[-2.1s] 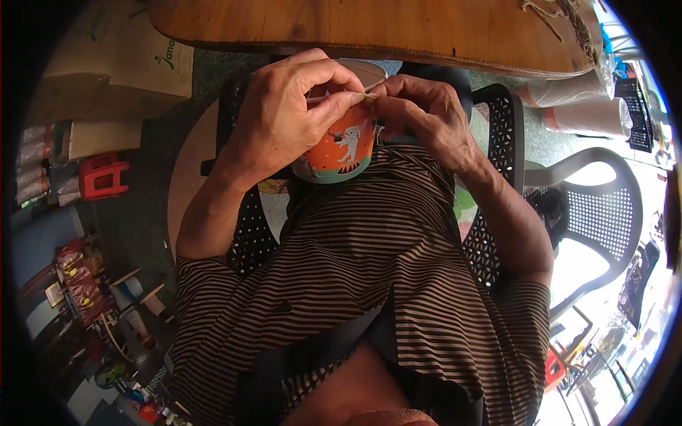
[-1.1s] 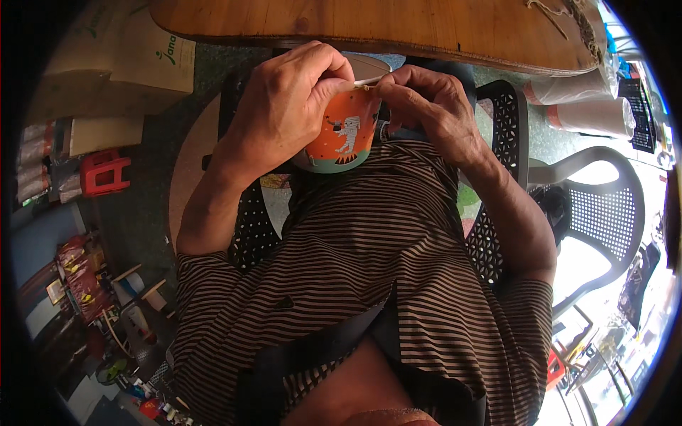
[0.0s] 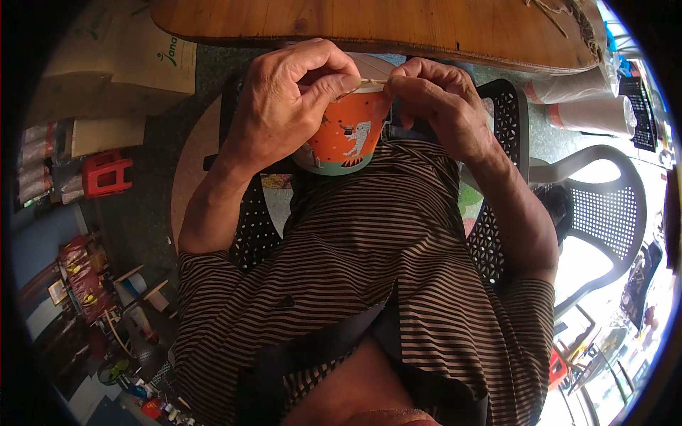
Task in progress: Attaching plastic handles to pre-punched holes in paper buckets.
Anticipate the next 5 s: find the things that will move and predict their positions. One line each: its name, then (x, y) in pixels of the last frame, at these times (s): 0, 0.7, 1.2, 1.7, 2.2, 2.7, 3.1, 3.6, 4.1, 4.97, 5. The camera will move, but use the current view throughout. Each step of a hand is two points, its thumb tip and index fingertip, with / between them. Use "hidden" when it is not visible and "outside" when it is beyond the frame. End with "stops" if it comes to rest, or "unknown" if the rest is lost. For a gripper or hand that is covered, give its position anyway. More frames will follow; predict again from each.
orange paper bucket: (343, 122) (349, 121) (351, 130) (365, 124) (341, 119) (329, 109) (324, 107) (309, 95) (331, 66) (353, 57) (353, 58)
tan string handle: (373, 82) (381, 78) (395, 90) (410, 79) (348, 110) (333, 104) (355, 94) (315, 31) outside (331, 49) (330, 50)
left hand: (354, 78)/(347, 77) (350, 71)/(345, 74) (377, 105)/(373, 93) (357, 117)/(355, 104) (336, 88)/(350, 62) (308, 88)/(330, 76) (308, 82)/(327, 75) (241, 46)/(234, 32) (235, 25)/outside (240, 38)/(261, 56) (243, 43)/(260, 60)
right hand: (402, 77)/(389, 89) (421, 59)/(403, 52) (425, 66)/(403, 56) (475, 43)/(455, 30) (385, 152)/(364, 144) (373, 160)/(354, 137) (399, 129)/(393, 98) (392, 146)/(384, 92) (419, 125)/(422, 55) (418, 82)/(432, 44) (418, 82)/(432, 44)

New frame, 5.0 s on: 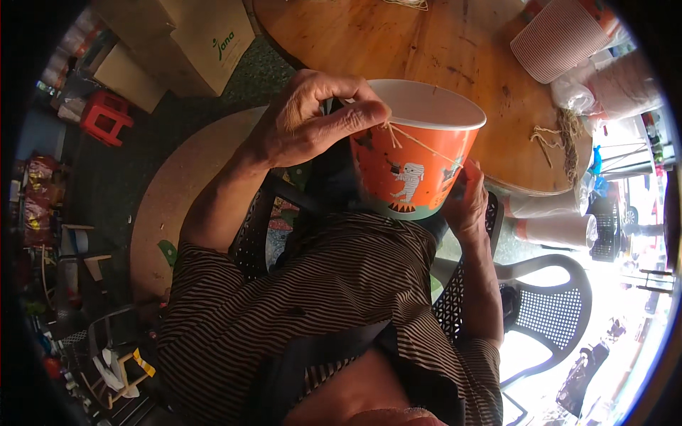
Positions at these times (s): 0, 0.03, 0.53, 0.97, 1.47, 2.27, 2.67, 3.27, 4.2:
orange paper bucket: (413, 149) (413, 150) (409, 151) (413, 156) outside outside outside outside outside
tan string handle: (424, 146) (424, 147) (416, 159) (438, 129) (435, 39) outside outside outside outside
left hand: (380, 106)/(374, 121) (381, 110)/(373, 124) (374, 138)/(374, 130) (366, 107)/(373, 71) (374, 41)/(374, 34) (373, 51)/(375, 48) (376, 51)/(378, 49) outside outside
right hand: (436, 179)/(458, 156) (435, 179)/(458, 157) (434, 179)/(456, 158) (436, 186)/(462, 161) (570, 15)/(551, 14) unknown

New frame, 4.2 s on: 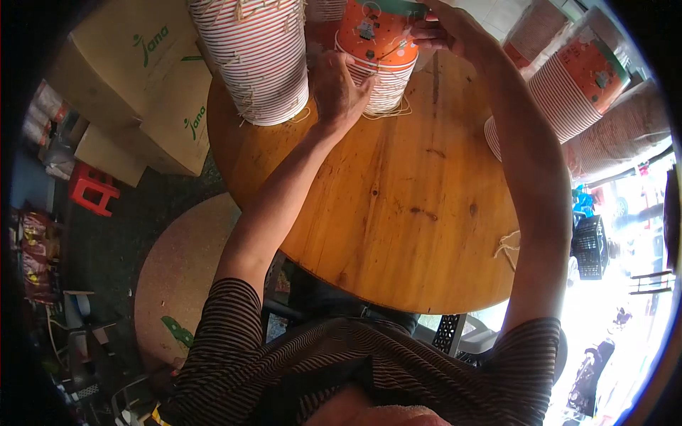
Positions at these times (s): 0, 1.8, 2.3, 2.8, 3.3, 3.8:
orange paper bucket: (595, 72) hidden (587, 73) (584, 77) (581, 69) hidden
left hand: (376, 76)/(348, 58) (347, 154)/(348, 146) (554, 107)/(569, 96) (563, 101)/(573, 88) (563, 99)/(572, 87) (558, 96)/(565, 83)

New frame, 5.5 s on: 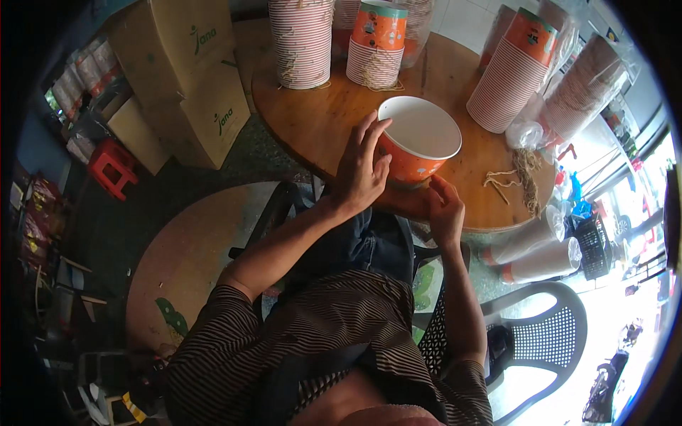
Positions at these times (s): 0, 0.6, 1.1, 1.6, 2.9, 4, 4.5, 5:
tan string handle: hidden hidden hidden hidden (499, 164) (493, 172) (444, 243) (389, 227)
left hand: (389, 156)/(393, 122) (417, 190)/(422, 154) (404, 224)/(413, 212) (412, 230)/(421, 220) (489, 165)/(483, 166) (488, 172)/(482, 177) (427, 227)/(421, 233) (408, 202)/(406, 208)
right hand: (435, 189)/(436, 177) (375, 250)/(372, 240) (350, 287)/(333, 271) (501, 199)/(502, 195) (509, 182)/(511, 175) (497, 172)/(497, 164) (504, 171)/(505, 170) (413, 223)/(404, 210)

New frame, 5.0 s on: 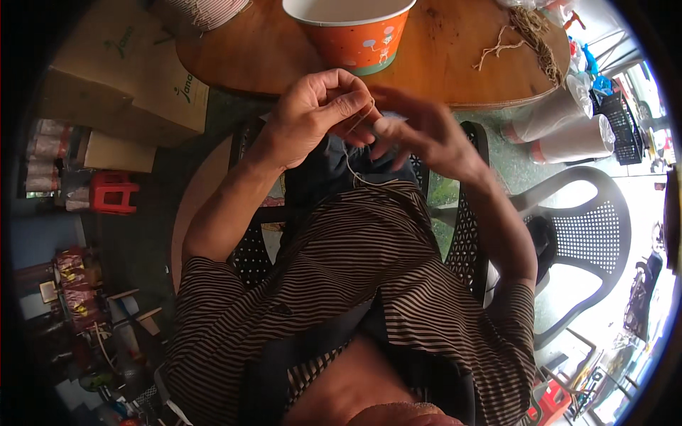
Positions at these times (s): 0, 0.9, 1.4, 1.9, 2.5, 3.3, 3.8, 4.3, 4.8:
orange paper bucket: (353, 30) (353, 30) (353, 30) (353, 30) (353, 30) (353, 30) (353, 30) (362, 13) (344, 36)
tan string handle: (352, 133) (372, 155) (374, 156) (369, 158) (352, 111) (372, 116) (350, 163) (403, 155) (405, 134)
left hand: (365, 91)/(368, 100) (351, 130)/(363, 106) (319, 101)/(329, 99) (352, 130)/(370, 151) (340, 130)/(341, 135) (371, 142)/(380, 132) (367, 132)/(366, 124) (395, 49)/(387, 14) (326, 30)/(330, 22)
right hand: (381, 119)/(371, 104) (378, 142)/(366, 159) (373, 156)/(363, 159) (388, 131)/(368, 135) (393, 124)/(376, 113) (387, 130)/(372, 112) (381, 142)/(377, 107) (420, 108)/(411, 119) (406, 56)/(398, 64)

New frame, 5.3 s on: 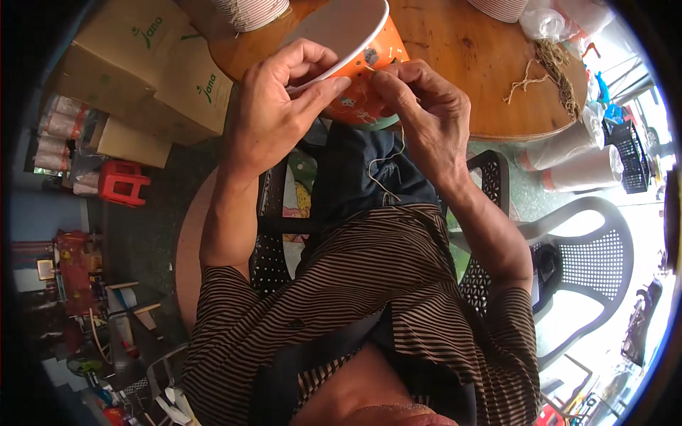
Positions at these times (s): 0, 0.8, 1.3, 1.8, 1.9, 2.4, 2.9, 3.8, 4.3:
orange paper bucket: (352, 62) (344, 60) (347, 59) (356, 54) (358, 52) (352, 58) (352, 58) (375, 47) (380, 42)
tan string handle: (399, 151) (379, 157) (388, 155) (401, 119) (395, 117) (406, 94) (457, 105) (449, 86) (430, 101)
left hand: (344, 80)/(342, 67) (361, 94)/(360, 79) (369, 70)/(379, 64) (350, 24)/(354, 33) (333, 11)/(345, 16) (421, 46)/(419, 42) (432, 74)/(418, 82) (448, 29)/(446, 36) (421, 65)/(436, 47)
right hand: (379, 78)/(374, 84) (384, 86)/(384, 92) (390, 89)/(390, 96) (403, 78)/(404, 77) (398, 81)/(396, 81) (421, 106)/(417, 106) (456, 76)/(457, 70) (456, 60)/(447, 63) (433, 66)/(417, 70)

